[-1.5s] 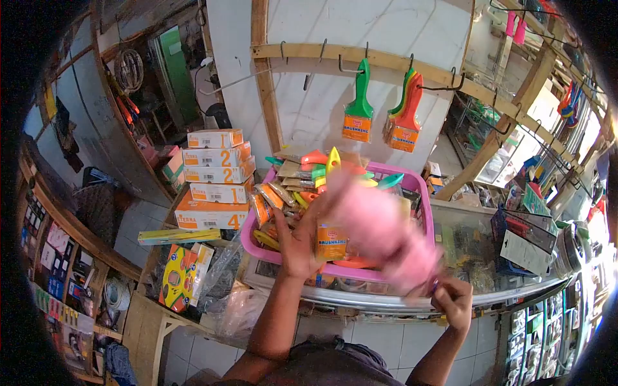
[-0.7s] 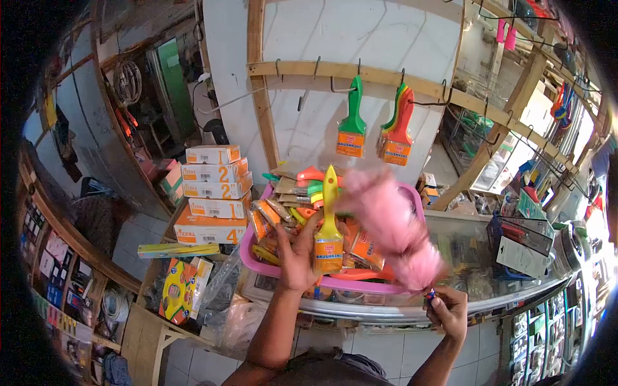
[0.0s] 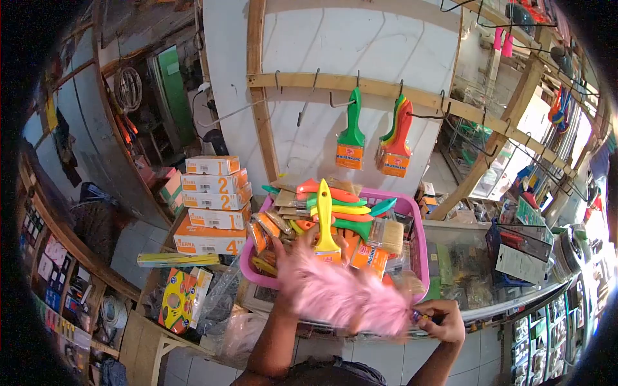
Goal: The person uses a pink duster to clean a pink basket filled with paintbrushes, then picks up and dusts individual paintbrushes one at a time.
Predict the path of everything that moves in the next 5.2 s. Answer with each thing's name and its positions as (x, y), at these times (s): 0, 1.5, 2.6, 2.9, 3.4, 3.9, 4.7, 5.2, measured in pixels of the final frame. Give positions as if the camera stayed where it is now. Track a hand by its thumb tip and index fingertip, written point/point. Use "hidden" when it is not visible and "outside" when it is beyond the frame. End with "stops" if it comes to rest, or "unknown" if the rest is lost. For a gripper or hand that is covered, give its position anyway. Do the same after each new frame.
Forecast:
pink feather duster: (350, 297) (371, 253) (375, 231) (371, 229) (378, 227) (333, 281) (455, 196) (436, 152)
yellow-handled paintbrush: (325, 230) (326, 246) (326, 242) (326, 243) (321, 230) (309, 219) (290, 227) (291, 213)
left hand: (272, 239)/(320, 224) (323, 268)/(315, 223) (265, 238)/(322, 220) (268, 241)/(317, 222) (306, 234)/(326, 229) (325, 254)/(320, 233) (311, 242)/(301, 212) (298, 233)/(306, 206)
right hand: (419, 320)/(417, 310) (417, 311)/(415, 300) (420, 308)/(418, 295) (415, 303)/(415, 291) (424, 303)/(424, 293) (410, 316)/(413, 301) (434, 287)/(433, 290) (411, 270)/(403, 272)

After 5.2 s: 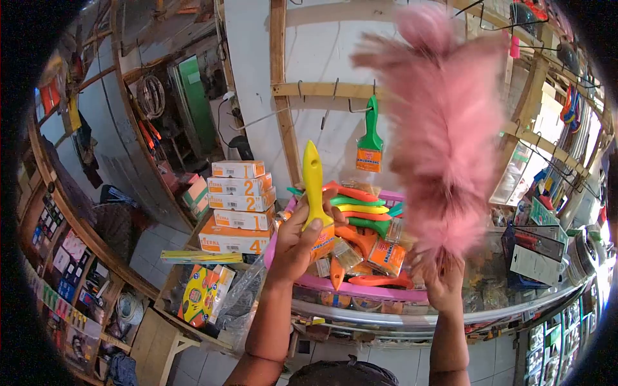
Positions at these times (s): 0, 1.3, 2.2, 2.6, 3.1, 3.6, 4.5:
pink feather duster: (444, 150) (325, 55) (331, 55) (349, 38) (295, 81) (385, 72) (495, 199)
yellow-handled paintbrush: (316, 205) (316, 188) (321, 185) (315, 183) (315, 183) (332, 127) (334, 125)
left hand: (322, 221)/(329, 199) (318, 165)/(320, 164) (324, 167)/(324, 163) (321, 164)/(319, 163) (320, 158)/(318, 151) (331, 124)/(331, 120) (333, 252)/(346, 242)
right hand: (424, 259)/(418, 262) (325, 175)/(342, 163) (330, 175)/(343, 163) (345, 160)/(358, 154) (336, 169)/(348, 159) (394, 190)/(398, 193) (448, 301)/(459, 279)

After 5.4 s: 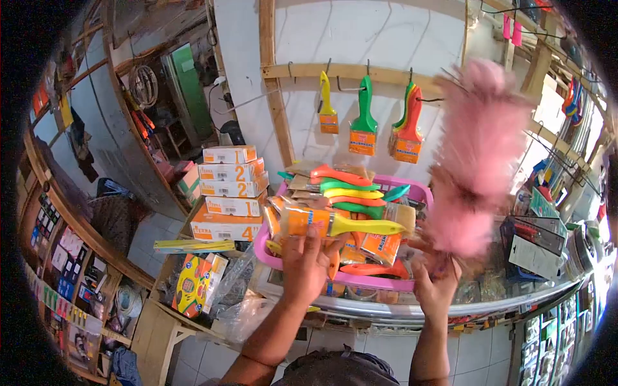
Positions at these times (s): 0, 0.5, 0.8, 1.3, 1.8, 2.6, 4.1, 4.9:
pink feather duster: (473, 164) (488, 136) (446, 129) (424, 209) (360, 259) (351, 264) (356, 284) (384, 243)
yellow-handled paintbrush: (336, 224) (378, 269) (374, 261) (327, 215) (307, 184) (314, 195) (328, 214) (331, 224)
left hand: (310, 230)/(320, 206) (298, 234)/(366, 243) (355, 253)/(389, 262) (319, 220)/(336, 203) (309, 223)/(326, 204) (313, 224)/(330, 203) (326, 236)/(339, 219) (324, 239)/(333, 217)
right hand: (417, 260)/(424, 257) (433, 233)/(437, 230) (423, 218)/(427, 222) (431, 297)/(435, 283) (414, 307)/(418, 293) (415, 309)/(417, 295) (424, 316)/(426, 302) (428, 304)/(431, 292)

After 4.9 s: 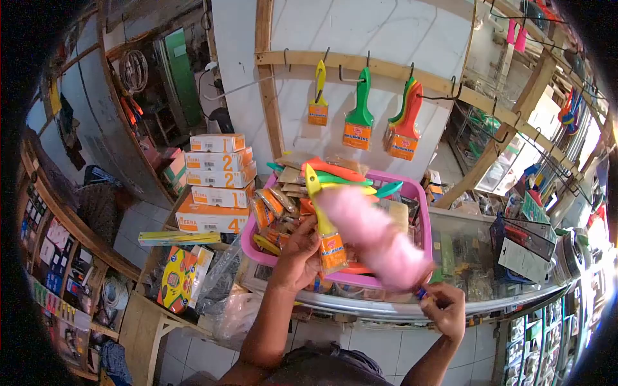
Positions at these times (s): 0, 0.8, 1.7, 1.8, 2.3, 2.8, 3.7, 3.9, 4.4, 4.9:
pink feather duster: (377, 241) (358, 254) (331, 299) (335, 300) (338, 272) (357, 240) (347, 263) (383, 224) (374, 230) (326, 248)
yellow-handled paintbrush: (323, 222) (310, 191) (321, 221) (320, 222) (316, 207) (305, 182) (321, 201) (329, 220) (333, 237) (323, 198)
left hand: (315, 238)/(324, 213) (317, 236)/(325, 215) (315, 237)/(330, 214) (312, 237)/(327, 214) (316, 244)/(324, 217) (317, 247)/(319, 224) (329, 253)/(325, 219) (333, 244)/(328, 210) stops
right hand: (419, 306)/(422, 293) (415, 311)/(417, 297) (408, 322)/(410, 305) (411, 315)/(415, 303) (411, 314)/(412, 298) (416, 300)/(417, 289) (414, 309)/(420, 289) (422, 299)/(427, 284) (421, 299)/(423, 289) (385, 306)/(388, 292)

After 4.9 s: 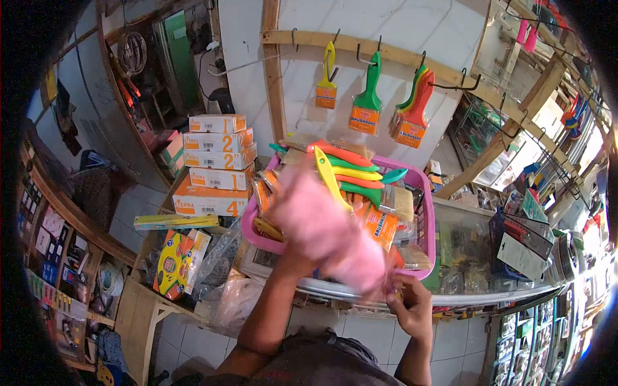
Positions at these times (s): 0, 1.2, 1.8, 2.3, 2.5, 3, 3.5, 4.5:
pink feather duster: (330, 234) (334, 209) (328, 202) (293, 243) (355, 195) (344, 220) (422, 167) (214, 15)
yellow-handled paintbrush: (329, 181) (348, 172) (349, 173) (345, 197) (327, 230) (342, 172) (276, 192) (200, 119)
left hand: (339, 229)/(331, 197) (311, 216)/(328, 199) (323, 226)/(337, 212) (316, 219)/(334, 199) (319, 230)/(325, 206) (312, 222)/(330, 202) (301, 228)/(280, 179) (210, 106)/(216, 101)
right hand: (389, 296)/(392, 281) (387, 287)/(389, 280) (381, 283)/(384, 272) (377, 292)/(380, 277) (384, 286)/(388, 269) (399, 286)/(403, 274) (416, 273)/(434, 249) (211, 92)/(223, 89)

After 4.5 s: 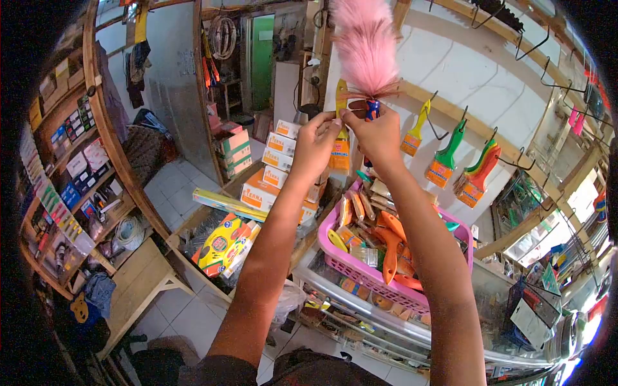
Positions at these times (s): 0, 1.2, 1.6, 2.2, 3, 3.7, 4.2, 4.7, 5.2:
pink feather duster: (365, 48) (538, 238) (528, 245) (511, 248) (489, 247) (488, 245) (453, 236) (433, 232) (409, 243)
yellow-handled paintbrush: (341, 130) (389, 128) stops
red-handled paintbrush: (345, 210) (345, 210) (345, 210) (345, 210) (328, 218) (369, 240) (418, 216) (424, 169) (412, 186)
left hand: (339, 122)/(341, 119) (391, 122)/(386, 130) (378, 141)/(375, 133) (354, 209)/(343, 201) (322, 221)/(314, 215) (350, 254)/(342, 239) (415, 243)/(413, 217) (412, 239)/(415, 218) (387, 242)/(400, 227)
right hand: (344, 111)/(353, 112) (486, 295)/(476, 302) (481, 300)/(475, 304) (468, 302)/(461, 309) (447, 312)/(456, 306) (450, 306)/(447, 319) (440, 312)/(442, 305) stops

